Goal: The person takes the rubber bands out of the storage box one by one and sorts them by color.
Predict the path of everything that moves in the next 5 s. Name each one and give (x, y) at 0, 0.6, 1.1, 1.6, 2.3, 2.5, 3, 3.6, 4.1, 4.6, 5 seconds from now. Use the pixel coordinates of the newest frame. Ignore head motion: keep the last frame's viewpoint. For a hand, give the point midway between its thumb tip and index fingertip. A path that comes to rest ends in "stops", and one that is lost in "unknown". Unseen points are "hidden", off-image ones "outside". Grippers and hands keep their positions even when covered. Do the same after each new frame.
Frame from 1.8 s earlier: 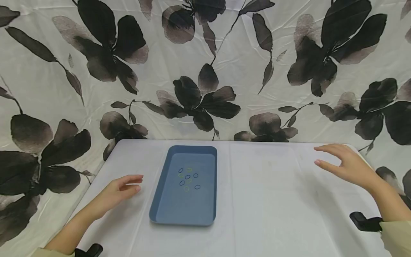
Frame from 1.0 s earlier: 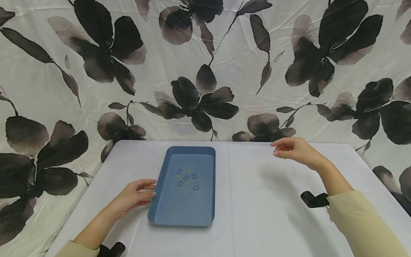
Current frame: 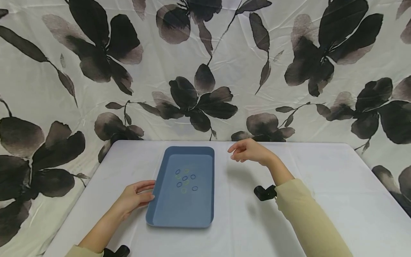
blue rubber band: (193, 176) (193, 176) (193, 176) (193, 176) (192, 178) (192, 178) (192, 177) (191, 176) (192, 173) (197, 172) (205, 168)
right hand: (225, 155) (204, 162) (189, 168) (187, 174) (187, 177) (188, 177) (188, 174) (186, 174) (187, 171) (192, 170) (199, 166)

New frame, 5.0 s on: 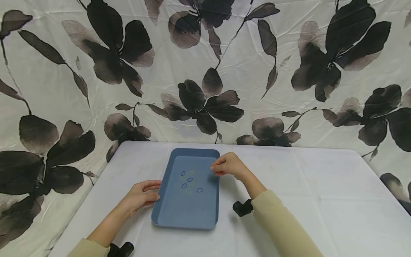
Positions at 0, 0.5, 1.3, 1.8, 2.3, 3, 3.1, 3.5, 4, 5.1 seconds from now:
blue rubber band: (211, 170) (221, 169) (232, 172) stops
right hand: (205, 168) (214, 166) (226, 170) (225, 173) (226, 173) (224, 165) (221, 165) (209, 165) (196, 172) (195, 188)

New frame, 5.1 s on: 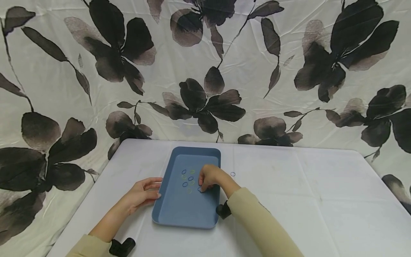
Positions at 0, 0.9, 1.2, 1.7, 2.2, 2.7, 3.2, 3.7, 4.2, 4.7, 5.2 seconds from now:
blue rubber band: (200, 189) (198, 190) (198, 186) (198, 179) (201, 173) (213, 169) (229, 169) (236, 173) (241, 176) stops
right hand: (196, 187) (194, 188) (193, 183) (193, 177) (195, 171) (207, 167) (223, 167) (230, 170) (234, 173) (233, 173) (235, 169)

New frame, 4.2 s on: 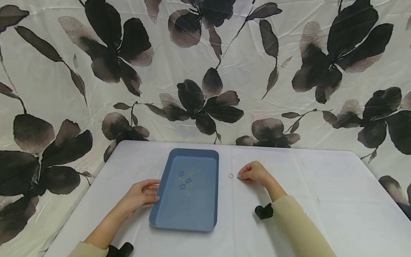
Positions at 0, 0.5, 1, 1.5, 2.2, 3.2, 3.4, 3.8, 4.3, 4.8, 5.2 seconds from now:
right hand: (232, 174) (232, 174) (234, 170) (225, 165) (209, 163) (189, 171) (187, 172) stops

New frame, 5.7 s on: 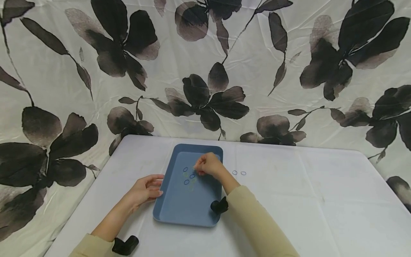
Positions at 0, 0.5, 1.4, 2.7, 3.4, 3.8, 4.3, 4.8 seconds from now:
yellow rubber band: (194, 168) (195, 166) (201, 165) (228, 174) (235, 184) stops
right hand: (190, 167) (191, 166) (197, 163) (222, 173) (230, 181) (229, 183) (232, 180) (228, 171)

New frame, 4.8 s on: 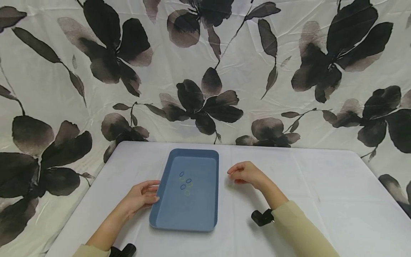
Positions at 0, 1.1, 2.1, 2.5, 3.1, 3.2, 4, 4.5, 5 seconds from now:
yellow rubber band: (188, 193) (188, 193) (188, 193) (188, 193) (188, 196) (188, 197) (195, 183) (199, 179) (205, 175)
right hand: (223, 174) (195, 172) (182, 187) (182, 192) (184, 194) (184, 195) (190, 181) (193, 178) (200, 172)

